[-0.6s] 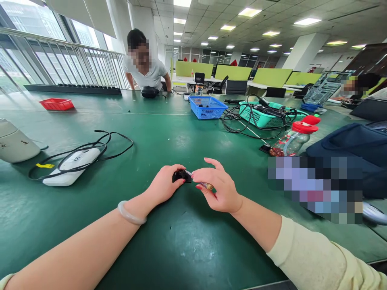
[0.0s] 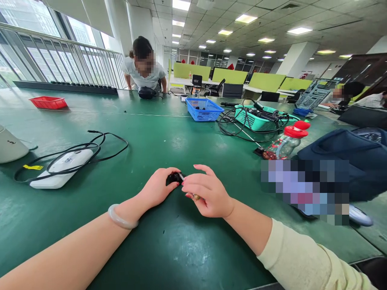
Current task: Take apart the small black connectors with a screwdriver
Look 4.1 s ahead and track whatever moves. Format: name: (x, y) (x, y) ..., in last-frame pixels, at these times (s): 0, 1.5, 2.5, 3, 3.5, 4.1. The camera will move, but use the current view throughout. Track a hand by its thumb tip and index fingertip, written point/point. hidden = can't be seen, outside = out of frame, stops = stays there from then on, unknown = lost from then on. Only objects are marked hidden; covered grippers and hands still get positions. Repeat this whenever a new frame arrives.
small clear-handled screwdriver: (190, 188) (187, 190) (199, 184) (190, 196) (198, 185) (195, 183)
right hand: (193, 191)/(183, 193) (190, 195)/(181, 197) (198, 186)/(192, 185) (189, 198)/(183, 199) (195, 187)/(191, 186) (194, 183)/(190, 182)

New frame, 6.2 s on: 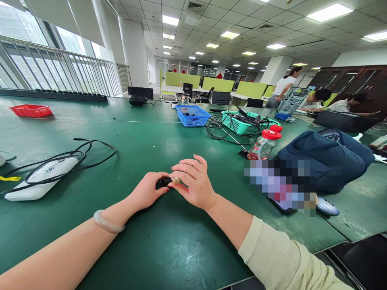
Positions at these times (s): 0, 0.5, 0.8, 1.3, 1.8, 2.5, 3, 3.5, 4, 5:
small clear-handled screwdriver: (174, 180) (163, 207) (166, 196) (170, 184) (158, 204) (164, 191) (179, 182) (185, 171) (166, 210) (178, 182)
right hand: (171, 181)/(170, 178) (160, 204)/(162, 201) (165, 194)/(162, 192) (169, 183)/(167, 180) (161, 199)/(153, 204) (163, 205)/(159, 207) (175, 184)/(174, 182) (184, 170)/(188, 165) (165, 207)/(161, 212) (178, 185)/(175, 178)

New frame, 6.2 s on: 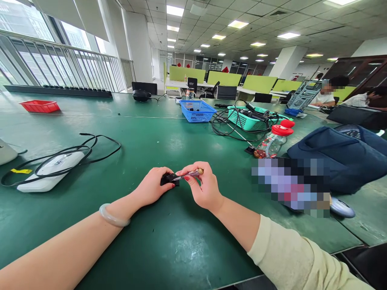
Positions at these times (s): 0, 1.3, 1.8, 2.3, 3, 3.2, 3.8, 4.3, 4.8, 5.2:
small clear-handled screwdriver: (189, 175) (179, 194) (188, 182) (189, 199) (196, 184) (196, 182) (184, 199) (194, 177) stops
right hand: (187, 175)/(190, 170) (175, 194)/(171, 196) (181, 183)/(186, 186) (175, 198)/(188, 204) (185, 178)/(189, 193) (188, 176)/(191, 193) (172, 191)/(186, 204) (184, 175)/(187, 183) (189, 174)/(187, 187) (187, 175)/(187, 188)

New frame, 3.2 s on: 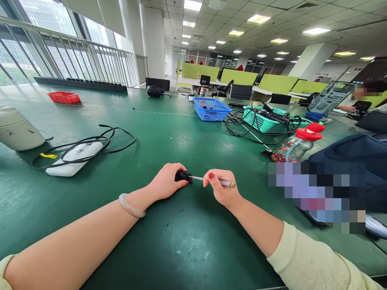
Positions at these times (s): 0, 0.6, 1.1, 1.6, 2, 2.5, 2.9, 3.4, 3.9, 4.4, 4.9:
small clear-handled screwdriver: (214, 180) (201, 196) (212, 175) (212, 177) (212, 178) (213, 172) (209, 181) (208, 184) (212, 174) (202, 195) (224, 162)
right hand: (208, 173)/(208, 190) (189, 187)/(202, 201) (202, 171)/(203, 180) (208, 171)/(203, 184) (205, 172)/(204, 185) (208, 166)/(206, 177) (199, 179)/(204, 183) (196, 182)/(202, 187) (203, 169)/(208, 178) (193, 190)/(197, 196) (226, 152)/(226, 162)

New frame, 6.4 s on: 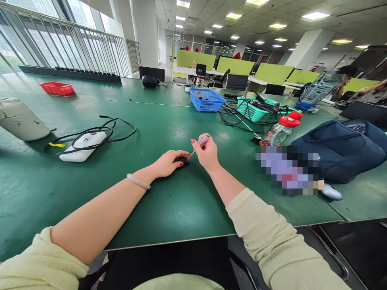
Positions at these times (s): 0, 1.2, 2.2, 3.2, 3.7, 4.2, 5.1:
small clear-handled screwdriver: (198, 146) (205, 146) (200, 147) (203, 148) (200, 145) (207, 145) (205, 144)
small black connector insert with metal contacts: hidden hidden hidden hidden (183, 152) (203, 159) (189, 158)
left hand: (182, 163)/(189, 156) (186, 166)/(187, 158) (187, 166)/(184, 159) (187, 166)/(185, 159) (187, 167)/(184, 160) (188, 166)/(186, 159) (190, 169)/(188, 158)
right hand: (191, 141)/(200, 146) (204, 134)/(206, 144) (198, 138)/(207, 135) (208, 141)/(210, 137) (206, 139)/(211, 139) (212, 140)/(216, 136) (207, 135)/(212, 134)

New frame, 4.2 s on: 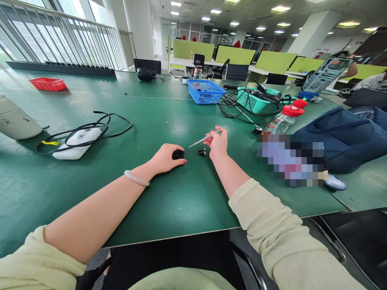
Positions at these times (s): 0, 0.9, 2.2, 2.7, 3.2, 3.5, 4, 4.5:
small clear-handled screwdriver: (206, 139) (204, 137) (195, 144) (192, 147) (190, 146) (191, 144) (188, 134) (189, 133)
small black connector insert with metal contacts: (202, 152) (188, 152) (189, 152) (190, 157) (186, 151) (182, 146) (166, 136) (165, 135)
left hand: (186, 161)/(184, 153) (188, 163)/(187, 152) (185, 154)/(189, 148) (194, 162)/(192, 155) (191, 155)/(186, 150) (186, 150)/(182, 144) (167, 137)/(171, 131) (164, 135)/(168, 133)
right hand: (211, 133)/(215, 128) (206, 128)/(211, 126) (196, 135)/(196, 137) (188, 135)/(192, 142) (187, 133)/(188, 146) (189, 131)/(192, 145) (196, 128)/(195, 131) (199, 126)/(198, 129)

